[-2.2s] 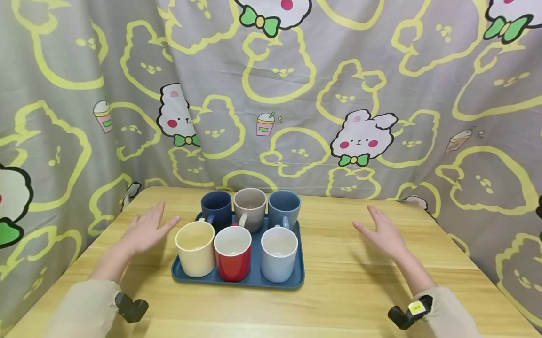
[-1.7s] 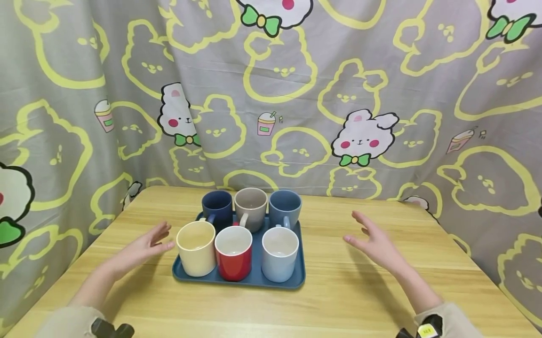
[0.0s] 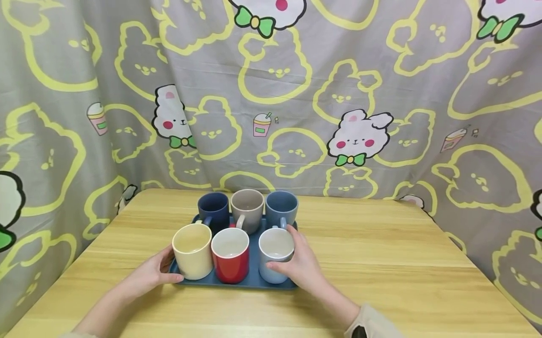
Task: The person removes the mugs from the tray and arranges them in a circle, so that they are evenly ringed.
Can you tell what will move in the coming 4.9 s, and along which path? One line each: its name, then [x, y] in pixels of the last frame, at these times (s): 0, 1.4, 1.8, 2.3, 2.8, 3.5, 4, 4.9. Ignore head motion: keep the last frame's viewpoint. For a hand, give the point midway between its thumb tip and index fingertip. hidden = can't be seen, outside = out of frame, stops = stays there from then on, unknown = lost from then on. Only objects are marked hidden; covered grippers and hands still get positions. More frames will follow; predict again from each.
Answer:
light blue mug with white interior: [275, 255] [340, 240] [359, 228] [361, 224] [361, 223] [361, 220] stops
right hand: [276, 246] [345, 232] [366, 220] [367, 216] [370, 216] [373, 213] [357, 202] [248, 235]

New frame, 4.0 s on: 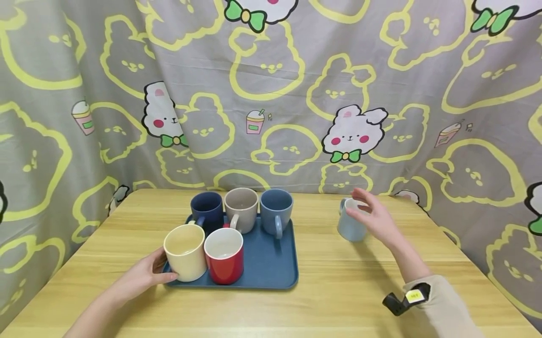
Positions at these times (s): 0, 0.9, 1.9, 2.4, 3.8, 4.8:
red mug with white interior: [224, 256] [224, 256] [223, 255] [232, 257] [327, 245] [332, 230]
right hand: [351, 200] [241, 236] [220, 245] [229, 247] [330, 234] [341, 225]

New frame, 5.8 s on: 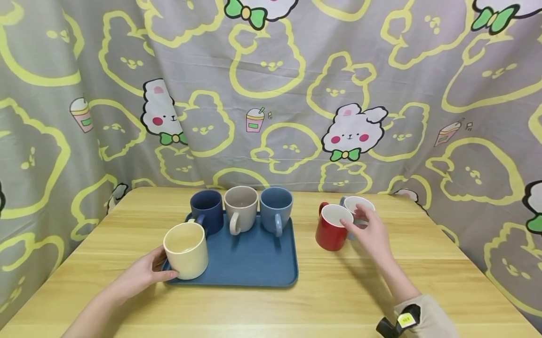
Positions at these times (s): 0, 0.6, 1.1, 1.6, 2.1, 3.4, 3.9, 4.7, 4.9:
pale yellow mug: [186, 251] [186, 251] [186, 251] [186, 251] [185, 251] [188, 254] [196, 257] [266, 258] [288, 260]
right hand: [350, 214] [285, 207] [221, 222] [194, 238] [187, 242] [188, 242] [197, 244] [270, 245] [294, 246]

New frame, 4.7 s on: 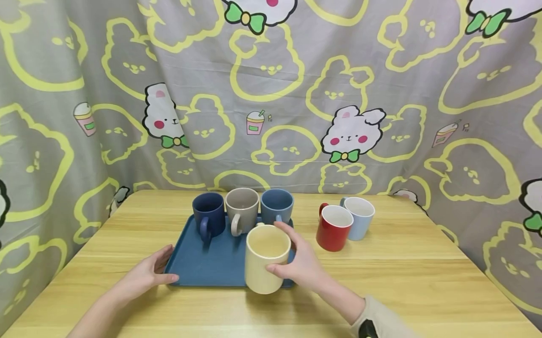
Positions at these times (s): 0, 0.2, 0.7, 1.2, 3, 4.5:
pale yellow mug: [267, 258] [289, 260] [351, 262] [385, 253] [386, 235] [390, 233]
right hand: [271, 244] [295, 246] [358, 249] [395, 242] [397, 227] [328, 203]

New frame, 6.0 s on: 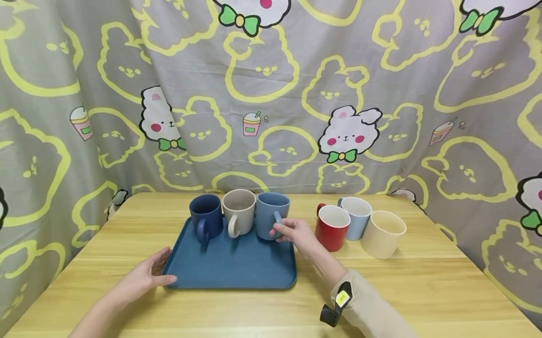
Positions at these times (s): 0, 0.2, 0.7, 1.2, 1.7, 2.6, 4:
slate blue mug: [272, 216] [273, 214] [292, 209] [330, 223] [351, 248] [345, 256] [342, 257]
right hand: [272, 230] [275, 231] [299, 235] [336, 254] [355, 281] [340, 290] [344, 243]

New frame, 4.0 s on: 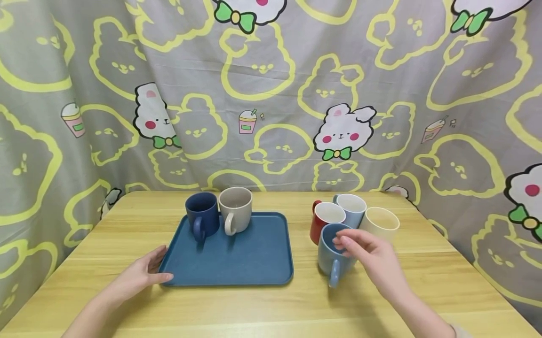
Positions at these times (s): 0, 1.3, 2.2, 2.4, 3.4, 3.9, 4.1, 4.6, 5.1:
taupe mug: [235, 209] [235, 209] [234, 213] [235, 214] [250, 205] [299, 193] [325, 191] [382, 195] [420, 220]
right hand: [340, 239] [233, 222] [233, 228] [236, 228] [264, 223] [321, 212] [351, 211] [416, 218] [458, 249]

